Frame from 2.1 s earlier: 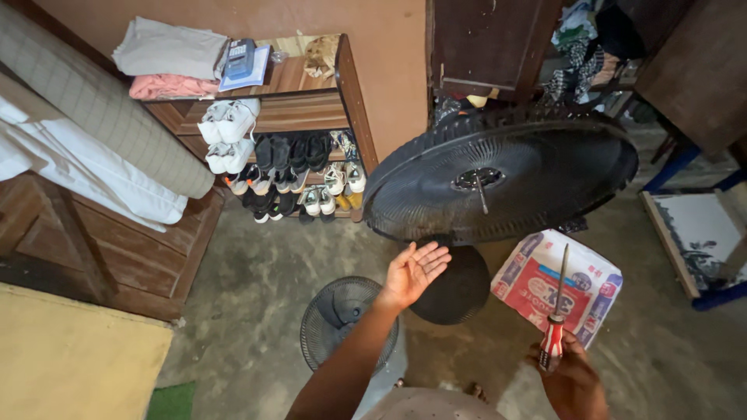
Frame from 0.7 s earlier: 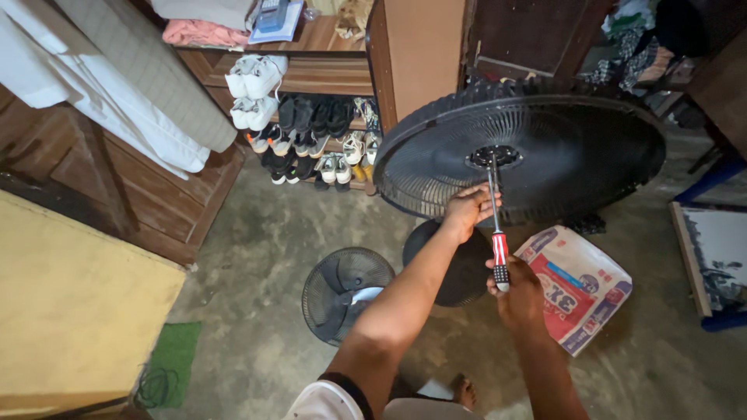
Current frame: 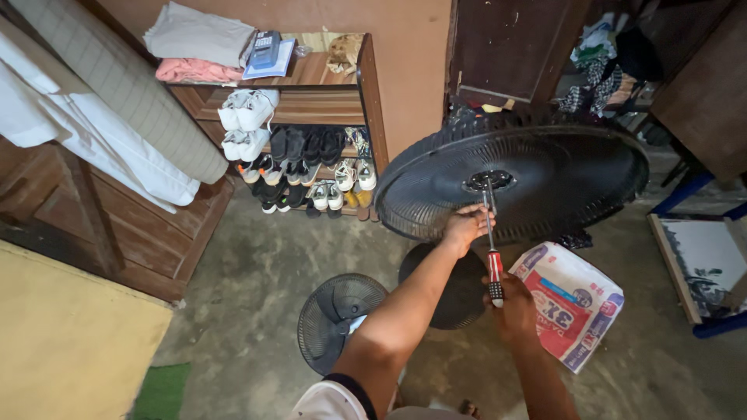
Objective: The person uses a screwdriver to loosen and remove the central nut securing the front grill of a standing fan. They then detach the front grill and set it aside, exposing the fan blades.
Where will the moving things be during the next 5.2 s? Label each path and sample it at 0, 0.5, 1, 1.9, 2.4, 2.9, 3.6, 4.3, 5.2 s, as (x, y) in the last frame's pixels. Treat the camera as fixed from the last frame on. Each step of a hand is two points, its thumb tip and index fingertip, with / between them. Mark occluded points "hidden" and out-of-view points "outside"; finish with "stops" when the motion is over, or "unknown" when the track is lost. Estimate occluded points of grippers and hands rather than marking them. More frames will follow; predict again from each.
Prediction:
red and white handled screwdriver: (493, 249) (493, 247) (494, 247) (492, 245) (491, 242) (493, 231) (494, 232) stops
black standing fan with rear grill: (489, 182) (489, 182) (489, 182) (489, 182) (489, 182) (489, 182) (500, 165) (494, 172) (494, 167)
left hand: (487, 209)/(488, 209) (488, 207)/(489, 206) (487, 207)/(489, 206) (487, 205)/(488, 205) (485, 205)/(485, 204) (445, 157)/(416, 128) (431, 157)/(448, 123) (425, 148)/(439, 119) (421, 146)/(434, 116)
right hand: (493, 290)/(488, 277) (507, 276)/(495, 273) (507, 275)/(494, 271) (506, 273)/(495, 270) (505, 269)/(495, 267) (504, 261)/(497, 256) (493, 253)/(494, 255) (501, 248)/(505, 260) (498, 258)/(506, 246)

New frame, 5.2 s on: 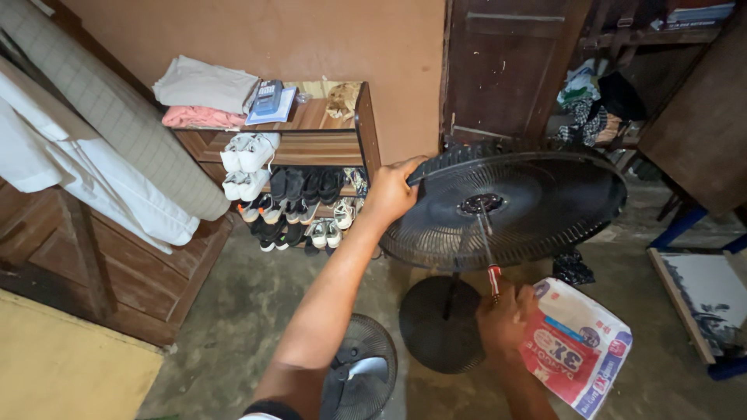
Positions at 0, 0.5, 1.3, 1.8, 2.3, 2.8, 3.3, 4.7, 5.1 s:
red and white handled screwdriver: (493, 265) (496, 267) (493, 270) (495, 269) (497, 271) (494, 271) (495, 276) (501, 300) (494, 288)
black standing fan with rear grill: (481, 204) (478, 205) (480, 207) (481, 206) (484, 208) (484, 207) (482, 210) (482, 231) (480, 223)
left hand: (414, 185)/(426, 157) (414, 180)/(426, 157) (416, 183)/(426, 157) (420, 180)/(429, 156) (423, 179)/(433, 156) (422, 180)/(432, 156) (423, 174)/(432, 156) (416, 217)/(432, 187) (418, 213)/(433, 183)
right hand: (492, 292)/(500, 281) (497, 293)/(504, 282) (490, 288)/(506, 285) (499, 290)/(506, 284) (500, 290)/(508, 288) (491, 294)/(503, 287) (495, 297)/(499, 290) (503, 320)/(514, 313) (492, 313)/(505, 309)

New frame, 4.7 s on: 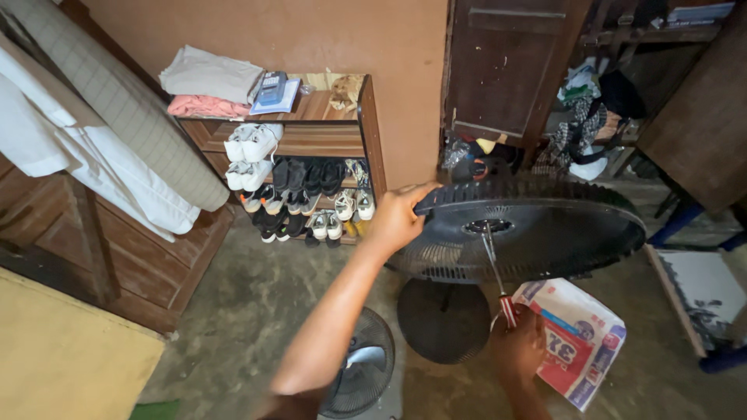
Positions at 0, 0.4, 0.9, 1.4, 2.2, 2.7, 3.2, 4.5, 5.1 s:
red and white handled screwdriver: (504, 294) (497, 282) (495, 282) (501, 282) (507, 279) (495, 277) (501, 276) (503, 272) (562, 337)
black standing fan with rear grill: (488, 226) (486, 218) (487, 215) (485, 217) (489, 215) (487, 211) (493, 210) stops
left hand: (421, 212)/(438, 182) (423, 208)/(439, 177) (422, 199)/(438, 172) (421, 198)/(435, 172) (420, 205)/(433, 173) (425, 199)/(435, 169) (457, 248)/(461, 247) (486, 212)/(490, 218) (491, 224)/(487, 222)
right hand: (506, 314)/(518, 307) (495, 307)/(507, 303) (495, 304)/(508, 298) (501, 302)/(514, 296) (516, 310)/(519, 298) (497, 299)/(504, 295) (501, 300)/(513, 292) (502, 307)/(514, 289) (556, 364)/(579, 360)

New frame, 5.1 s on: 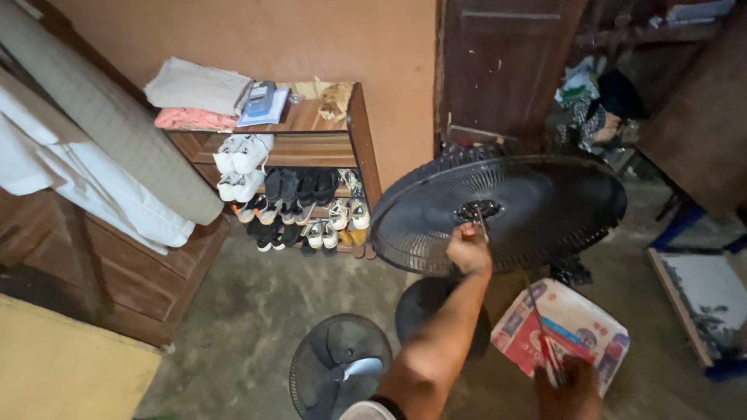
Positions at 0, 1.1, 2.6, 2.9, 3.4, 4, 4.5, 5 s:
red and white handled screwdriver: (543, 333) (467, 301) (368, 202) stops
black standing fan with rear grill: (480, 210) (480, 210) (465, 195) (468, 199) stops
left hand: (476, 224)/(472, 221) (453, 267)/(464, 277) (396, 188)/(393, 182) (399, 192)/(393, 183) stops
right hand: (537, 359)/(559, 354) (479, 329)/(482, 319) (465, 219)/(469, 219) (469, 218)/(467, 220) (473, 218)/(472, 221) (470, 221)/(468, 228) (469, 222)/(473, 221) (470, 222)/(473, 218)

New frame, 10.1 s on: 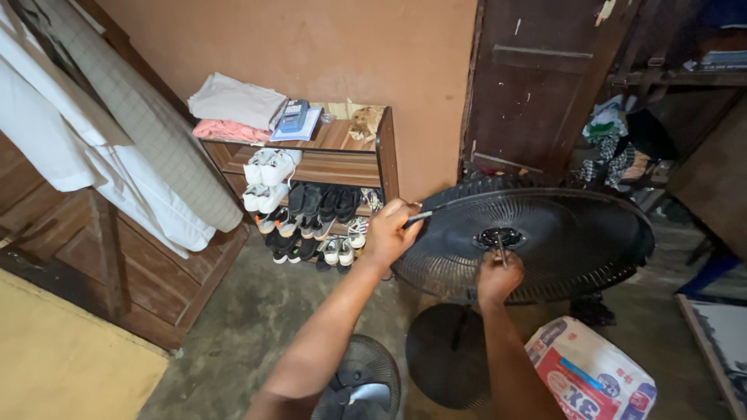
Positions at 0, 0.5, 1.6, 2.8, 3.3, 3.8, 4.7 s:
red and white handled screwdriver: (391, 224) (393, 224) (395, 225) (397, 223) (397, 224) (399, 225) (467, 331)
black standing fan with rear grill: (500, 238) (501, 238) (503, 237) (504, 238) (503, 237) (503, 240) (511, 264)
left hand: (421, 216)/(416, 213) (423, 218)/(419, 212) (426, 217)/(422, 212) (427, 218)/(423, 213) (427, 219)/(423, 213) (426, 215)/(422, 212) (466, 281)/(484, 294)
right hand: (490, 253)/(495, 258) (497, 250)/(497, 256) (503, 248)/(502, 248) (502, 253)/(501, 257) (502, 254)/(504, 252) (493, 258)/(495, 261) (464, 373)/(456, 356)

